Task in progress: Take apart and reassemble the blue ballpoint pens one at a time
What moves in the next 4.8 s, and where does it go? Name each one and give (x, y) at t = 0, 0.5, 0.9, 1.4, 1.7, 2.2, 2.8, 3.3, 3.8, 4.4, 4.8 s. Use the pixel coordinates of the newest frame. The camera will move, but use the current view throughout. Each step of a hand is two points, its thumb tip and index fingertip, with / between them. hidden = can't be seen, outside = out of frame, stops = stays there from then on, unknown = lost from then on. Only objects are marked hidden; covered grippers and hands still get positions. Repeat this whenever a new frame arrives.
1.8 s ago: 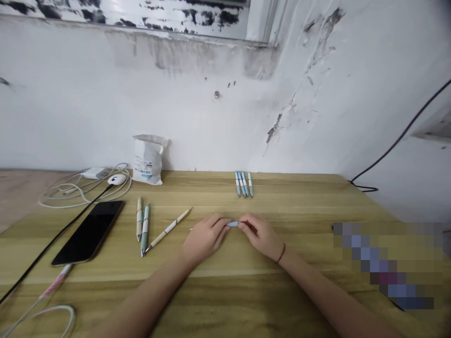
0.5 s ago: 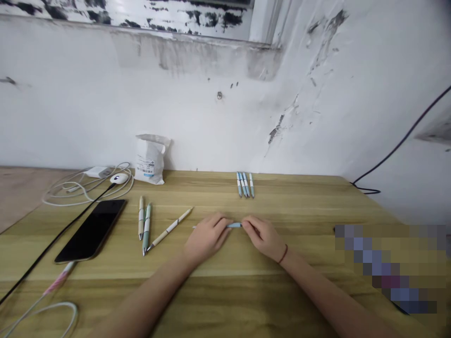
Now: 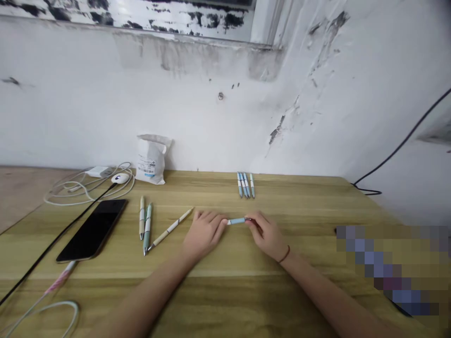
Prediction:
light blue ballpoint pen: (224, 223) (225, 222) (225, 222) (243, 203) (269, 191) (260, 188) (260, 185) stops
cream ballpoint pen: (171, 228) (171, 228) (171, 228) (171, 228) (171, 228) (171, 228) (170, 231) (189, 227) (212, 223) (224, 231) (221, 222)
left hand: (227, 223)/(228, 224) (227, 224)/(224, 224) (229, 226)/(230, 223) (224, 221)/(229, 205) (222, 221)/(228, 211) (223, 224)/(228, 221) (205, 228)/(206, 216) (193, 219)/(196, 211) (203, 219)/(200, 203) (211, 232)/(218, 228) (205, 225)/(213, 217)
right hand: (249, 222)/(245, 223) (248, 220)/(249, 230) (246, 225)/(242, 225) (264, 207)/(260, 208) (279, 196)/(278, 205) (265, 198)/(263, 200) (264, 200)/(260, 191) (263, 202)/(258, 190) (224, 246)/(218, 241) (242, 220)/(239, 219) (242, 222)/(238, 220)

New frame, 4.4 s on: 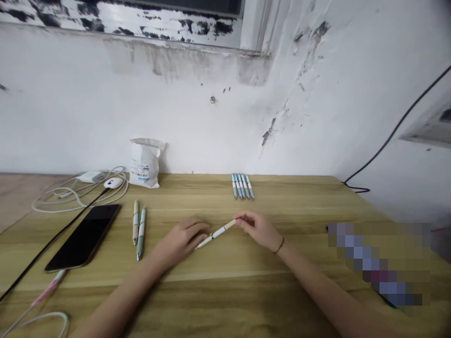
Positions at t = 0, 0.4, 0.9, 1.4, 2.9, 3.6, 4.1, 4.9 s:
cream ballpoint pen: (218, 233) (214, 224) (213, 226) (202, 233) (199, 239) (199, 239) (199, 239) (196, 234)
left hand: (205, 235)/(212, 230) (199, 228)/(208, 220) (202, 228)/(205, 227) (209, 236)/(213, 228) (208, 242)/(220, 232) (214, 241)/(218, 232) (210, 243)/(221, 231) (205, 235)/(214, 225)
right hand: (236, 221)/(233, 220) (236, 223)/(232, 222) (240, 221)/(234, 222) (228, 231)/(225, 235) (227, 234)/(223, 235) (227, 236)/(224, 235) (228, 233)/(225, 231) (232, 226)/(229, 228)

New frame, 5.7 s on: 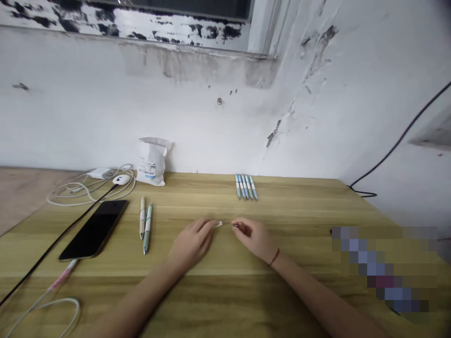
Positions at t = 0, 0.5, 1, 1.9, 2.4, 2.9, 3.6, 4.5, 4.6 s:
cream ballpoint pen: (201, 231) (201, 232) (201, 233) (205, 235) (207, 236) (206, 235) (208, 235) (218, 227) (218, 227)
left hand: (211, 233)/(220, 224) (211, 234)/(221, 225) (213, 235)/(223, 227) (215, 238)/(223, 231) (216, 240)/(226, 232) (216, 240)/(225, 232) (216, 240)/(224, 232) (210, 229)/(213, 227) (209, 228)/(212, 226)
right hand: (235, 228)/(233, 227) (236, 227)/(232, 225) (234, 229)/(230, 227) (231, 231)/(227, 229) (230, 234)/(229, 233) (231, 234)/(230, 233) (230, 234)/(230, 236) (243, 226)/(239, 230) (243, 227)/(239, 232)

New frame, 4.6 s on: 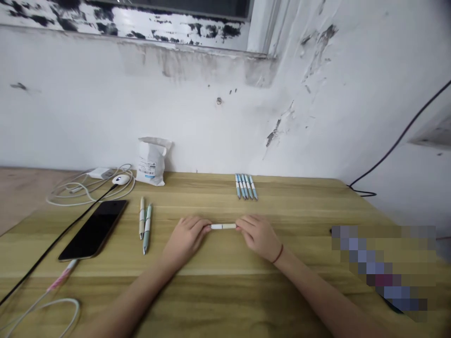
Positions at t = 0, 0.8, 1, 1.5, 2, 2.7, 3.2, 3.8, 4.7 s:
cream ballpoint pen: (217, 227) (266, 191) (262, 190) (259, 192) stops
mint green ballpoint pen: (147, 228) (147, 228) (147, 228) (159, 224) (170, 219) (220, 244) (228, 241) (209, 252) (207, 258)
left hand: (209, 229)/(211, 226) (207, 227)/(212, 222) (208, 228)/(213, 226) (165, 215)/(163, 211) (174, 219)/(180, 206) (199, 243)/(203, 238) (210, 239)/(205, 244) (215, 253)/(219, 244) (218, 257)/(225, 244)
right hand: (242, 227)/(238, 232) (272, 201)/(272, 207) (265, 198)/(267, 205) (262, 203)/(264, 210) (245, 232)/(245, 236) (243, 245)/(238, 246) (255, 236)/(245, 234) (236, 249)/(235, 250) (238, 249)/(232, 245)

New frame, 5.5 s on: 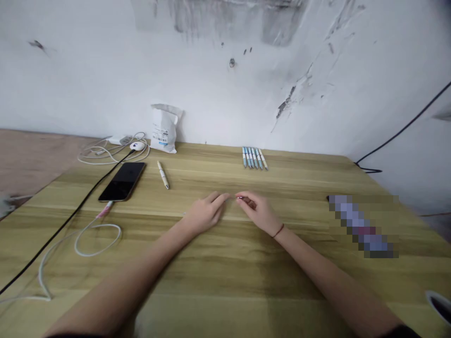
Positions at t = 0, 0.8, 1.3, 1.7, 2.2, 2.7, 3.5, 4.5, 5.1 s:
mint green ballpoint pen: (214, 203) (216, 199) (218, 202) (220, 201) (219, 200) (222, 202) (252, 166) (264, 158) (264, 158)
cream ballpoint pen: (163, 175) (163, 175) (163, 175) (163, 175) (163, 175) (163, 175) (163, 175) (186, 171) (223, 190)
left hand: (222, 206)/(230, 197) (222, 202)/(228, 193) (224, 205)/(230, 197) (223, 204)/(231, 196) (221, 203)/(230, 195) (225, 205)/(232, 198) (199, 176)/(197, 162) (183, 176)/(187, 169) (216, 189)/(215, 184)
right hand: (240, 200)/(236, 198) (243, 198)/(242, 195) (241, 201)/(237, 198) (237, 208)/(238, 199) (240, 205)/(239, 199) (244, 201)/(241, 205) (270, 179)/(267, 181) (262, 177)/(262, 172) (240, 199)/(237, 196)

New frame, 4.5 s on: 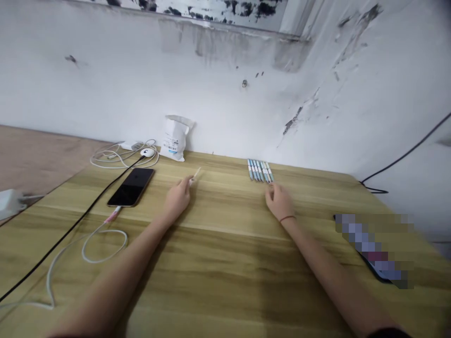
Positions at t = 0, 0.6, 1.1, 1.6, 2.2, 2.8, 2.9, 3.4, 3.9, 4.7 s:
cream ballpoint pen: (192, 179) (232, 202) (237, 205) (223, 212) (222, 215) (221, 217) (221, 218) (221, 218) (220, 219) (222, 213)
left hand: (191, 184)/(194, 177) (225, 201)/(223, 195) (228, 205)/(224, 207) (232, 219)/(239, 211) (226, 219)/(234, 213) (236, 221)/(239, 213) (236, 221)/(237, 212) (230, 222)/(238, 212) (233, 220)/(235, 212) (231, 215)/(235, 207)
right hand: (268, 190)/(268, 185) (247, 211)/(243, 209) (261, 207)/(253, 208) (246, 217)/(241, 217) (245, 216)/(242, 211) (245, 217)/(242, 211) (246, 216)/(242, 214) (249, 212)/(245, 211) (245, 216)/(241, 216) (250, 211)/(247, 207)

